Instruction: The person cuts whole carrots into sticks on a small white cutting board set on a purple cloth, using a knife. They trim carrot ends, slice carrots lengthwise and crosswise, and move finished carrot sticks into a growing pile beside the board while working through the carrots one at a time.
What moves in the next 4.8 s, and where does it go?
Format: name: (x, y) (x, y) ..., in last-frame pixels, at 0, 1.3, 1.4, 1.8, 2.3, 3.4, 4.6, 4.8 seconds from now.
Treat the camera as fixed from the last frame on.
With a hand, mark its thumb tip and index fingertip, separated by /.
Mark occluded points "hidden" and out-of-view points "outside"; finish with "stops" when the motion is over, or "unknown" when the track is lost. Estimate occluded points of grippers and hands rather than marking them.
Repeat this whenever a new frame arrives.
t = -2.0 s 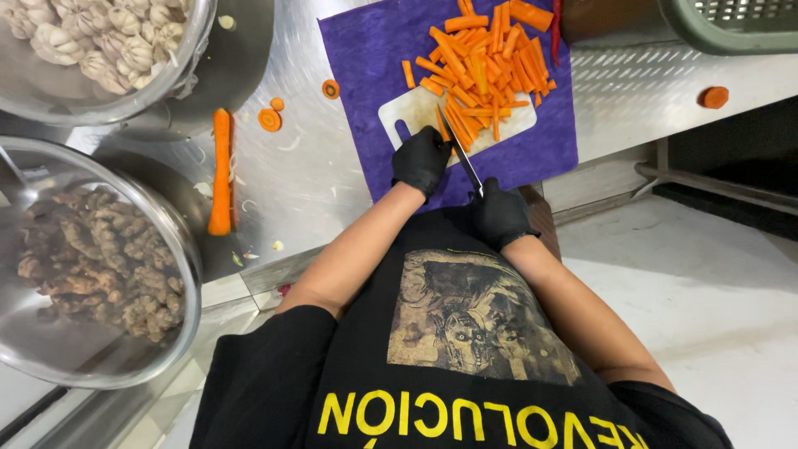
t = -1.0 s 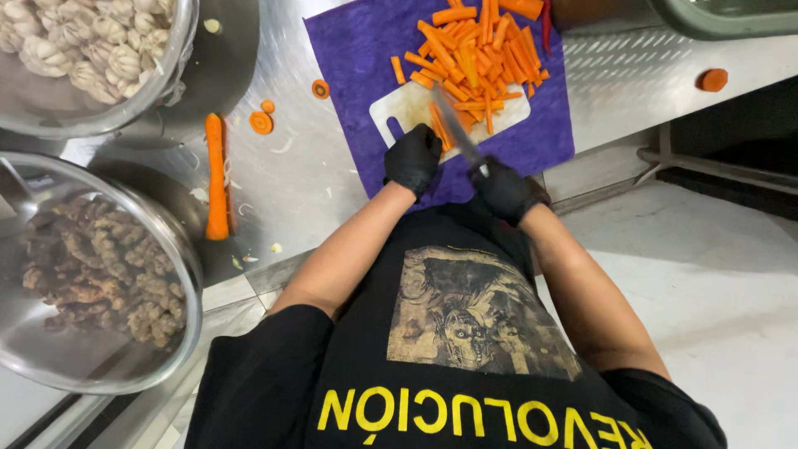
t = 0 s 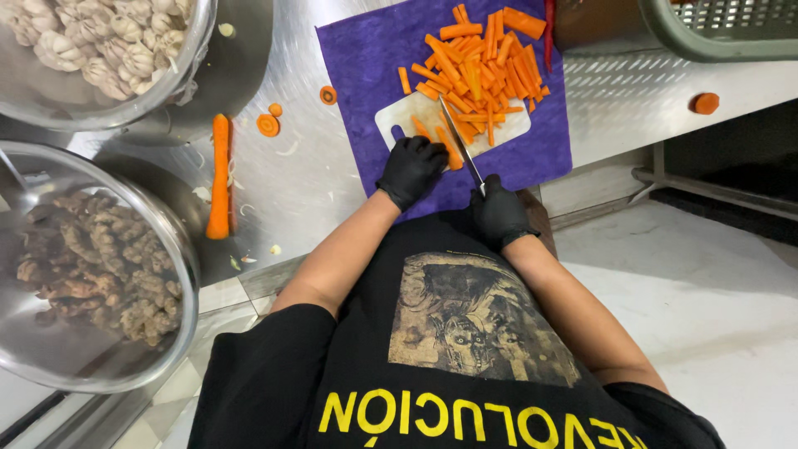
kitchen knife: (465, 152) (468, 168) (466, 167) (460, 168) (460, 165) (486, 74) (469, 132) (466, 142)
pile of carrot sticks: (481, 72) (481, 72) (481, 72) (481, 72) (481, 72) (494, 40) (487, 50) (487, 50)
short carrot chunk: (525, 22) (525, 22) (525, 22) (525, 22) (525, 22) hidden hidden outside
left hand: (444, 168)/(448, 160) (420, 147)/(438, 116) (423, 149)/(441, 118) (421, 158)/(435, 123) (430, 175)/(437, 120) (406, 173)/(409, 140) (403, 111)/(408, 86) (459, 4)/outside
right hand: (472, 193)/(486, 186) (451, 214)/(487, 192) (450, 216)/(487, 195) (446, 218)/(483, 197) (452, 212)/(482, 191) (504, 92)/(521, 90) (484, 158)/(497, 157) (480, 166)/(492, 165)

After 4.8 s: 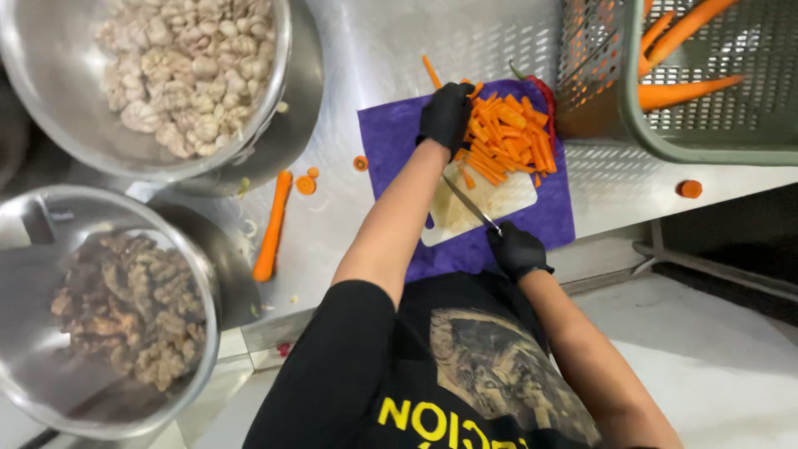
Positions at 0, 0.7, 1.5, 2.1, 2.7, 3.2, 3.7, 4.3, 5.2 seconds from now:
kitchen knife: (475, 208) (481, 206) (467, 216) (450, 203) (464, 204) (457, 206) (450, 207) (475, 236) (476, 210)
short carrot chunk: (473, 91) (439, 210) (452, 205) (443, 196) (441, 185) (443, 188) (443, 196) (444, 188) (450, 189)
left hand: (473, 97)/(478, 84) (446, 216)/(438, 214) (458, 211)/(448, 204) (448, 206)/(442, 203) (444, 191)/(439, 194) (449, 190)/(443, 197) (445, 198)/(439, 196) (453, 194)/(441, 194) (459, 190)/(440, 190)
right hand: (488, 231)/(499, 231) (489, 247)/(498, 242) (484, 252)/(496, 250) (468, 248)/(476, 238) (476, 238)/(487, 231) (471, 248)/(484, 236) (470, 244)/(479, 235) (488, 272)/(505, 265) (492, 247)/(503, 240)

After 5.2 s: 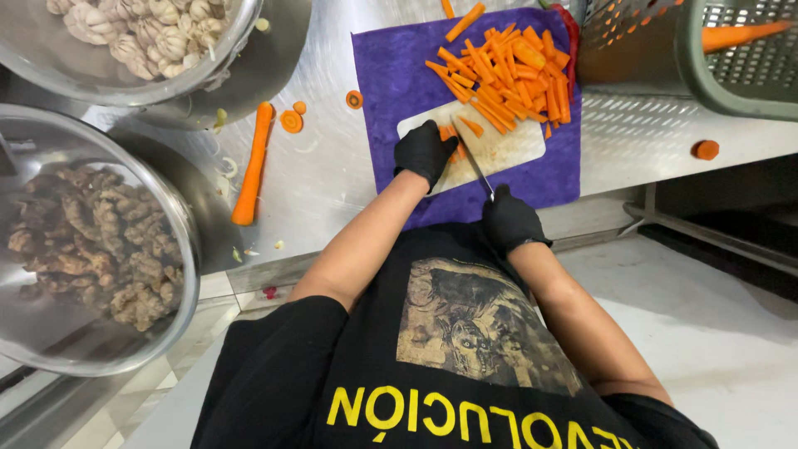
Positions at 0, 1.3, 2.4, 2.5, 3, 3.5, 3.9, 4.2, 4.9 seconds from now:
kitchen knife: (474, 162) (481, 140) (488, 147) (489, 141) (487, 136) (432, 109) (461, 161) (466, 149) (448, 128)
long whole carrot: (257, 163) (259, 154) (435, 170) (442, 164) (444, 160) (341, 193) (384, 188) (412, 176) (411, 175)
left hand: (458, 139)/(437, 138) (266, 156)/(251, 152) (425, 152)/(421, 140) (444, 164)/(440, 139) (455, 162)/(453, 144) (315, 201)/(308, 188) (355, 206)/(352, 203) (384, 189)/(381, 186) (384, 192)/(381, 188)
right hand: (488, 202)/(499, 195) (495, 155)/(502, 156) (498, 179)/(512, 178) (501, 178)/(515, 178) (491, 166)/(507, 165) (455, 159)/(464, 132) (479, 195)/(488, 192) (478, 189)/(490, 183) (457, 170)/(482, 133)

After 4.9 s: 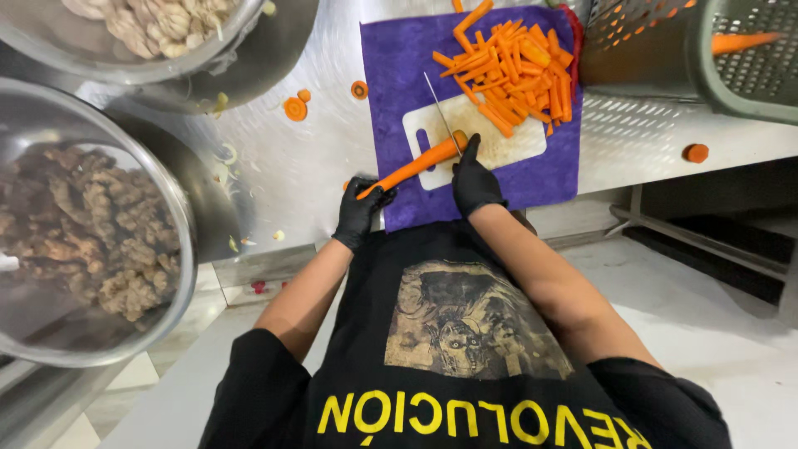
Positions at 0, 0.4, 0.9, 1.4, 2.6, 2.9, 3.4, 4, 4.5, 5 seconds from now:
kitchen knife: (446, 125) (450, 120) (486, 135) (464, 146) (445, 167) (434, 163) (494, 104) (471, 127) (464, 154) (462, 122)
long whole carrot: (410, 170) (382, 179) (436, 164) (452, 151) (458, 149) hidden hidden hidden hidden hidden
round carrot top with dark stem end: (460, 140) (467, 130) (396, 89) stops
thin carrot segment: hidden hidden hidden hidden hidden (428, 170) (278, 134) stops
medium carrot segment: hidden hidden hidden hidden hidden (451, 146) (462, 128) (316, 127) stops
thick carrot segment: hidden hidden hidden hidden (491, 135) (491, 135) (489, 132) (454, 143) (462, 148) (457, 152)
left hand: (381, 186)/(377, 182) (353, 202)/(355, 199) (405, 192)/(412, 169) (440, 164)/(457, 142) (423, 179)/(436, 159) (421, 182)/(428, 161) (443, 150)/(446, 136) (445, 161)/(428, 150) (464, 160)/(451, 147) (459, 160)/(456, 139)
right hand: (454, 166)/(480, 131) (454, 156)/(473, 116) (493, 174)/(502, 170) (477, 187)/(490, 180) (458, 209)/(474, 198) (445, 191)/(458, 187) (474, 146)/(505, 123) (460, 153)/(469, 140) (475, 191)/(486, 186) (465, 161)/(470, 154)

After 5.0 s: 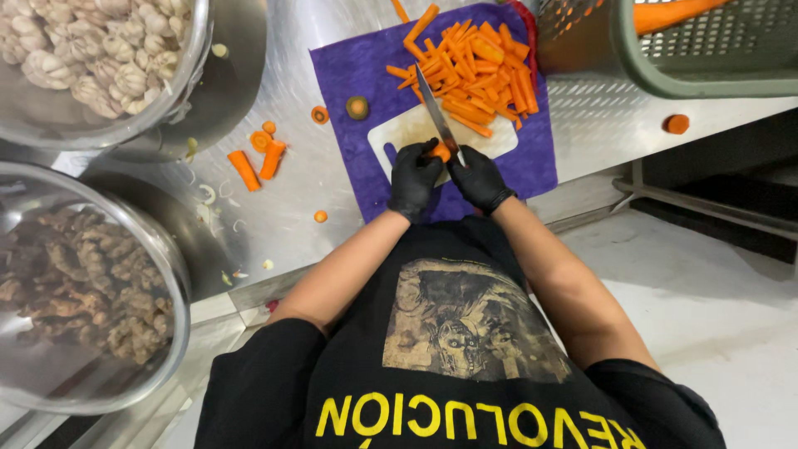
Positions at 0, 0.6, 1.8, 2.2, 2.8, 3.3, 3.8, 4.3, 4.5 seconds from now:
kitchen knife: (440, 121) (447, 162) (439, 162) (437, 153) (442, 133) (445, 171) (445, 164) (446, 159) (456, 178)
left hand: (442, 160)/(436, 139) (440, 158)/(426, 157) (438, 156)/(428, 149) (443, 157)/(433, 149) (428, 147)/(413, 140) (430, 139)/(416, 142) (426, 138)/(422, 141) (432, 124)/(427, 113) (461, 114)/(465, 107)
right hand: (448, 159)/(453, 152) (463, 198)/(477, 197) (457, 198)/(474, 193) (452, 189)/(469, 185) (453, 172)/(466, 164) (454, 202)/(468, 199) (459, 199)/(472, 193) (452, 185)/(467, 174) (457, 195)/(470, 188)

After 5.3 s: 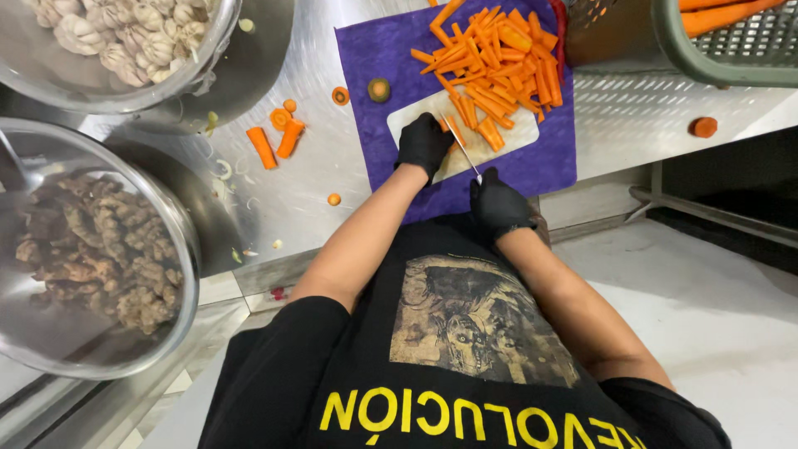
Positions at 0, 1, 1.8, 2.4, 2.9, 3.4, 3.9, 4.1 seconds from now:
kitchen knife: (464, 151) (456, 148) (470, 136) (466, 158) (466, 152) (473, 167) (471, 172) (470, 180)
left hand: (455, 132)/(439, 128) (448, 132)/(441, 133) (434, 115)/(440, 97) (455, 137)/(439, 128) (444, 140)/(443, 130) (454, 138)/(443, 133) (459, 149)/(446, 141) (457, 153)/(448, 146)
right hand: (472, 182)/(486, 178) (452, 204)/(471, 182) (479, 162)/(490, 160) (475, 195)/(492, 190) (474, 189)/(490, 185) (482, 201)/(499, 198) (481, 212)/(497, 210) (466, 217)/(490, 208)

